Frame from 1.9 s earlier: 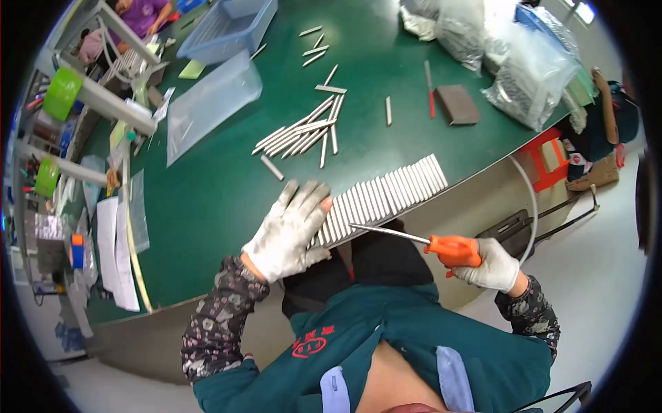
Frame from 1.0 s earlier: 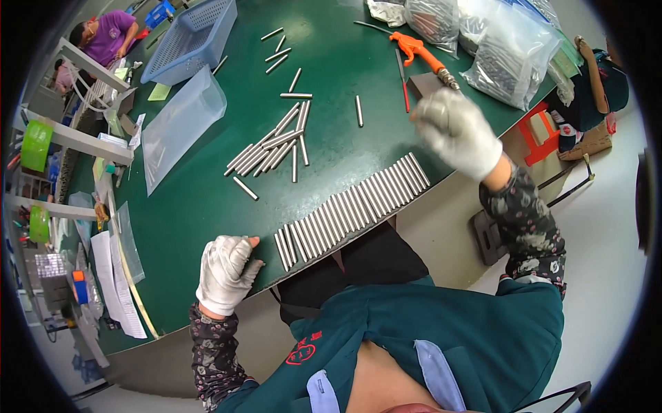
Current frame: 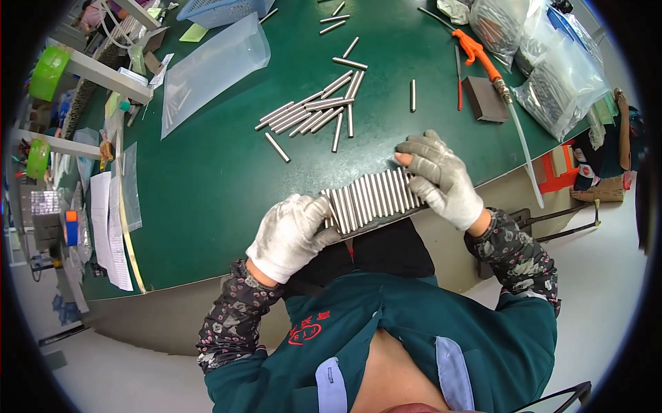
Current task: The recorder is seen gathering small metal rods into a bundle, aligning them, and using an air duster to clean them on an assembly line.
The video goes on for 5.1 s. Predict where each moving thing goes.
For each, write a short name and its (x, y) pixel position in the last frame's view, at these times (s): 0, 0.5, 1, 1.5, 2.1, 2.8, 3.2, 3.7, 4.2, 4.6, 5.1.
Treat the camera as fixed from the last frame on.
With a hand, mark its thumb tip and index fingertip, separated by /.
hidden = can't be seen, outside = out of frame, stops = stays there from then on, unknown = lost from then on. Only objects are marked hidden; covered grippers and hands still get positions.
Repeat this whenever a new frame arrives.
orange air blow gun: (471, 47) (471, 47) (471, 47) (471, 47) (471, 47) (471, 47) (471, 47) (471, 47) (497, 50) (467, 253) (425, 266)
bunch of metal rods: (370, 199) (358, 200) (362, 242) (367, 276) (319, 206) (318, 192) (322, 188) (323, 252) (319, 270) (329, 272) (328, 271)
left hand: (328, 238)/(326, 210) (346, 223)/(345, 189) (338, 234)/(371, 210) (390, 281)/(389, 259) (350, 235)/(320, 166) (340, 215)/(318, 157) (341, 206)/(322, 156) (343, 270)/(337, 232) (334, 280)/(320, 251) (339, 282)/(330, 255) (338, 284)/(328, 251)
right hand: (410, 186)/(401, 161) (358, 206)/(347, 185) (360, 247)/(352, 232) (371, 265)/(346, 252) (332, 238)/(322, 169) (332, 218)/(323, 159) (407, 156)/(403, 119) (507, 91)/(517, 84) (513, 54)/(505, 59) (482, 285)/(455, 244) (442, 285)/(444, 271)

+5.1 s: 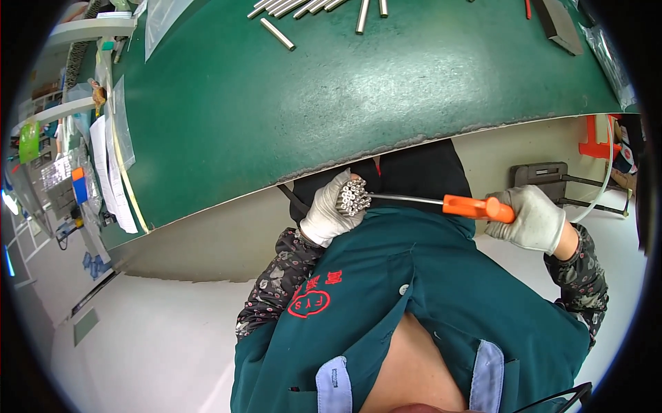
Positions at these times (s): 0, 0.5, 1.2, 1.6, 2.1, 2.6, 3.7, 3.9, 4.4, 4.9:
orange air blow gun: (476, 209) (465, 209) (476, 200) (470, 195) (472, 198) (470, 196) outside outside stops
bunch of metal rods: (354, 196) (356, 200) (356, 199) (358, 199) (356, 200) (355, 200) (350, 196) (348, 196) (344, 94) (365, 59)
left hand: (364, 212)/(355, 171) (364, 214)/(358, 176) (365, 211)/(361, 179) (365, 213)/(361, 174) (364, 214)/(358, 174) (365, 212)/(360, 178) (375, 226)/(366, 182) (381, 243)/(380, 176) (398, 170)/(373, 58) (391, 126)/(391, 62)
right hand: (489, 236)/(492, 218) (483, 223)/(488, 207) (491, 221)/(500, 208) (484, 222)/(490, 204) (487, 219)/(496, 203) (486, 214)/(495, 198) (534, 16)/(541, 2) (480, 68)/(481, 11) (318, 135)/(326, 64) (325, 74)/(331, 53)

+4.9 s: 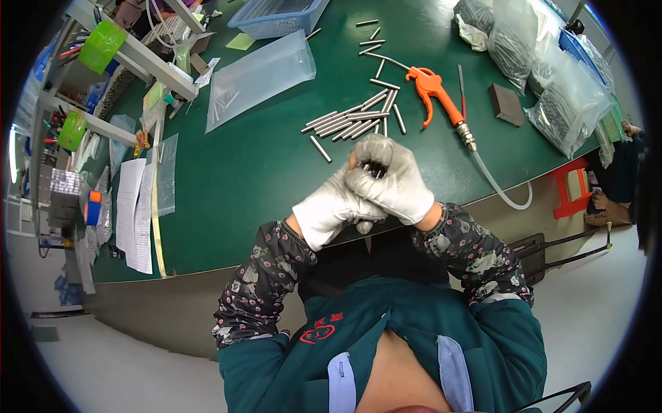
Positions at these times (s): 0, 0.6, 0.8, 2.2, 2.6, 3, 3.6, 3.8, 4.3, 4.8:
bunch of metal rods: (372, 173) (382, 176) (392, 164) (285, 174) (290, 188) (284, 189) (285, 185) (282, 188) (288, 186) (296, 177)
blue plastic basket: (279, 13) (279, 13) (279, 13) (279, 13) outside outside (598, 51) (596, 62) (586, 57) (579, 49)
left hand: (385, 212)/(386, 175) (318, 153)/(327, 141) (336, 171)/(335, 150) (268, 163)/(270, 147) (273, 181)/(275, 160) (268, 183)/(271, 161) (267, 178)/(268, 159) (267, 179)/(266, 159) (274, 176)/(272, 157) (294, 169)/(286, 152)
right hand: (351, 181)/(354, 169) (381, 163)/(377, 158) (390, 141)/(388, 139) (338, 111)/(340, 98) (315, 21)/(305, 8) (340, 6)/(338, 3) (599, 73)/(602, 71) (598, 77)/(599, 73) unknown

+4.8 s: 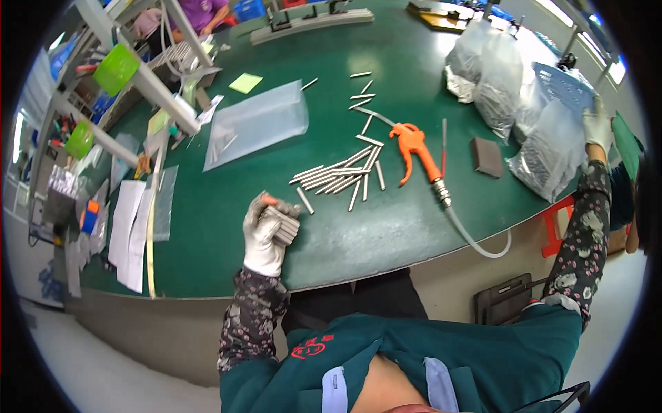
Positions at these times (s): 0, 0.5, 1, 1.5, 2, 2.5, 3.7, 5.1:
bunch of metal rods: (281, 225) (301, 233) (298, 230) stops
blue plastic basket: (564, 91) (544, 80) stops
left hand: (280, 218)/(274, 202) (317, 242)/(303, 198) (320, 248)/(264, 193) (313, 247)/(297, 205) (318, 243)/(296, 193) (318, 243)/(299, 195) (316, 242)/(300, 197) (312, 243)/(293, 192)
right hand: (589, 108)/(594, 94) (318, 244)/(315, 223) (313, 241)/(308, 218) (309, 237)/(307, 215) (305, 242)/(305, 218) (307, 244)/(305, 220) (310, 236)/(305, 217) (309, 237)/(317, 226)

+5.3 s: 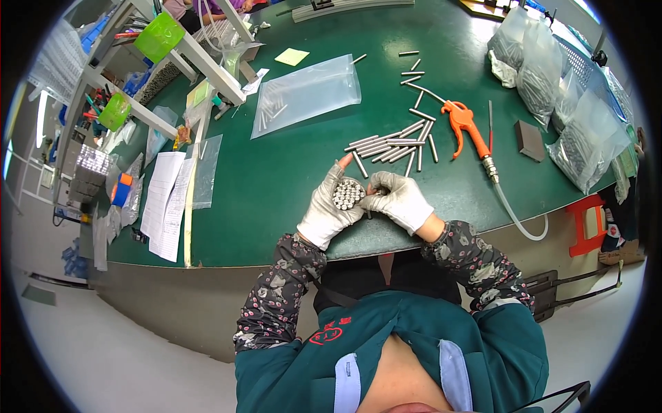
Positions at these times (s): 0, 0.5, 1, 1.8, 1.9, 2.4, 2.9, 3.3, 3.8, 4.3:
single metal rod: hidden hidden hidden hidden hidden hidden hidden (362, 180) (387, 148) hidden
right hand: (362, 205)/(369, 197) (370, 199)/(371, 191) (373, 200)/(371, 193) (373, 201)/(371, 194) (374, 200)/(370, 194) (361, 183)/(359, 177) (367, 185)/(369, 181) (368, 180)/(371, 173) (398, 130)/(395, 138) (365, 174)/(363, 169)

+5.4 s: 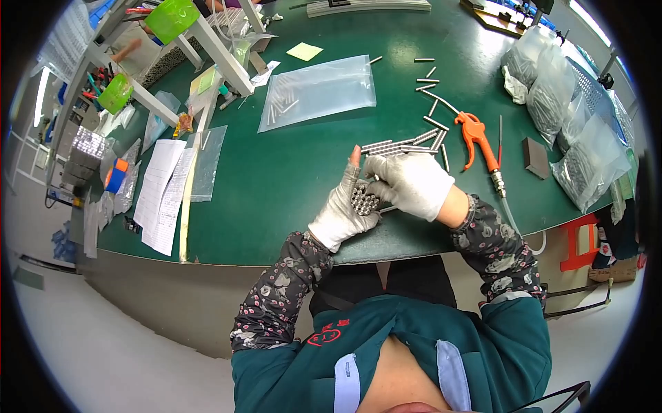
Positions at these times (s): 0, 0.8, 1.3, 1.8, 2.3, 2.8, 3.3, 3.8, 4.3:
single metal rod: hidden hidden hidden hidden (386, 161) hidden hidden hidden (520, 147)
right hand: (375, 189)/(375, 177) (373, 188)/(363, 179) (371, 190)/(366, 181) (374, 182)/(361, 171) (395, 139)/(391, 142) (367, 193)/(361, 185) (368, 194)/(360, 178) (368, 185)/(365, 170) (525, 115)/(522, 112)

